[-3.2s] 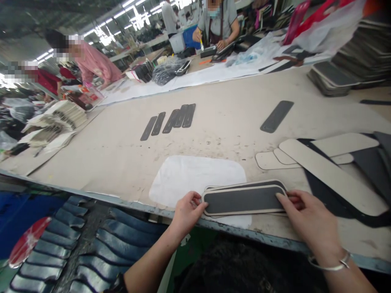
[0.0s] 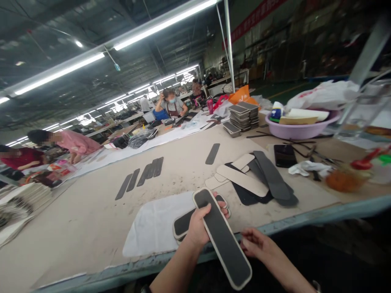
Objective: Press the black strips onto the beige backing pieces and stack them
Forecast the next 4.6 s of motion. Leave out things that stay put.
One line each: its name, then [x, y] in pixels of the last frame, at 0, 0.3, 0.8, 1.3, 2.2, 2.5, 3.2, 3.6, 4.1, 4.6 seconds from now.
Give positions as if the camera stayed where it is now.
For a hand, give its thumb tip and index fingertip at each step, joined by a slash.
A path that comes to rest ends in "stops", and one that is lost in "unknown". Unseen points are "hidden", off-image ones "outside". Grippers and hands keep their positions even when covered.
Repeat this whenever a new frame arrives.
black strip on beige backing (assembled piece): [222, 238] [243, 258] [255, 265] [254, 265] [254, 250] [256, 232] [230, 228] [196, 216] stops
left hand: [211, 205]/[215, 195] [249, 228]/[255, 231] [264, 240]/[268, 247] [260, 238]/[269, 260] [246, 245]/[266, 269] [220, 234]/[233, 239] [200, 243]/[197, 241] [172, 231]/[170, 234] [175, 228]/[172, 233] [174, 226]/[174, 236]
right hand: [245, 238]/[241, 235] [258, 225]/[256, 211] [261, 227]/[258, 211] [261, 226]/[253, 222] [275, 216]/[272, 213] [281, 213]/[283, 210] unknown

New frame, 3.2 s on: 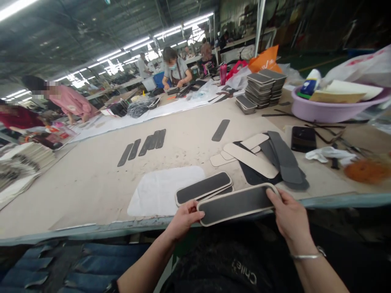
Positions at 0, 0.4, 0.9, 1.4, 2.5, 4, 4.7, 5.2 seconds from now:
black strip on beige backing (assembled piece): [237, 204] [200, 190] [200, 190] [201, 190] [201, 189] [200, 189] [207, 194] [210, 180]
small stack of assembled black and beige pieces: [203, 189] [203, 189] [203, 189] [203, 189] [203, 189] [203, 189] [203, 196] [209, 183]
left hand: [205, 214]/[201, 211] [176, 201]/[174, 203] [178, 198]/[175, 202] [178, 196]/[176, 204] [181, 197]/[177, 205] [174, 196]/[172, 197] [200, 199]/[196, 189] [193, 189]/[196, 181]

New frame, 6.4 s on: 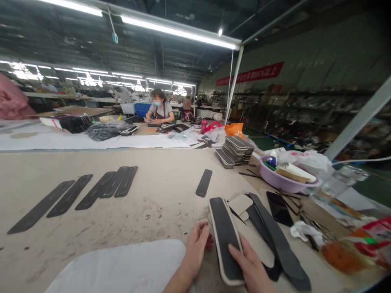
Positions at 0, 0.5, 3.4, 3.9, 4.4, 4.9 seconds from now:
black strip on beige backing (assembled piece): [227, 239] [237, 176] [233, 182] stops
small stack of assembled black and beige pieces: [227, 243] [236, 179] [233, 185] stops
beige backing piece: [255, 242] [255, 242] outside outside stops
black strip: [126, 181] [126, 181] [157, 196] outside outside outside
left hand: [207, 224]/[211, 224] [210, 225]/[211, 225] [142, 211]/[143, 214] outside outside outside
right hand: [233, 242]/[229, 227] [235, 177]/[234, 179] outside outside/[228, 289] outside outside

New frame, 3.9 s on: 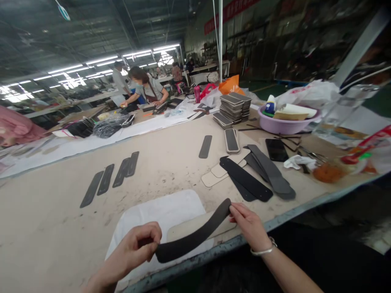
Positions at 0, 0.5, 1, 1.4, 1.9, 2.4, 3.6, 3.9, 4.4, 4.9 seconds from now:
black strip: [197, 236] [199, 231] [198, 227] [199, 228] [200, 227] [200, 226] [196, 226] [196, 224] stops
left hand: [160, 244]/[154, 250] [167, 232]/[167, 236] [169, 230]/[169, 235] [172, 233]/[170, 237] [172, 232]/[170, 237] [172, 232]/[171, 236] [167, 246]/[165, 236] [168, 249]/[171, 237] stops
right hand: [231, 208]/[225, 207] [232, 218]/[234, 219] stops

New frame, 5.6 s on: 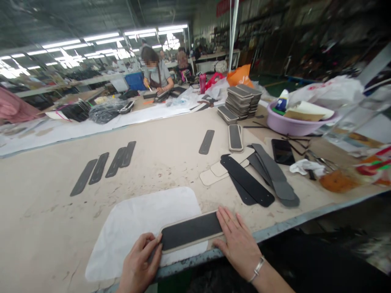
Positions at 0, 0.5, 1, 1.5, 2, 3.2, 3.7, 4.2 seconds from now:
beige backing piece with black reverse: [247, 180] [247, 180] [247, 180] [244, 179] [239, 189] [207, 228] [208, 230] [203, 226]

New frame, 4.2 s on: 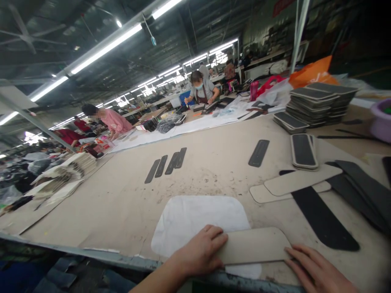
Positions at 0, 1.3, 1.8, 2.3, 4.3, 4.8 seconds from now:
beige backing piece with black reverse: [254, 246] [247, 239] stops
black strip: [181, 158] [181, 158] [181, 158] [183, 159] [243, 262] [245, 241]
left hand: [223, 271]/[230, 241] [189, 182]/[189, 180] [181, 172]/[179, 169] [183, 169]/[182, 170] unknown

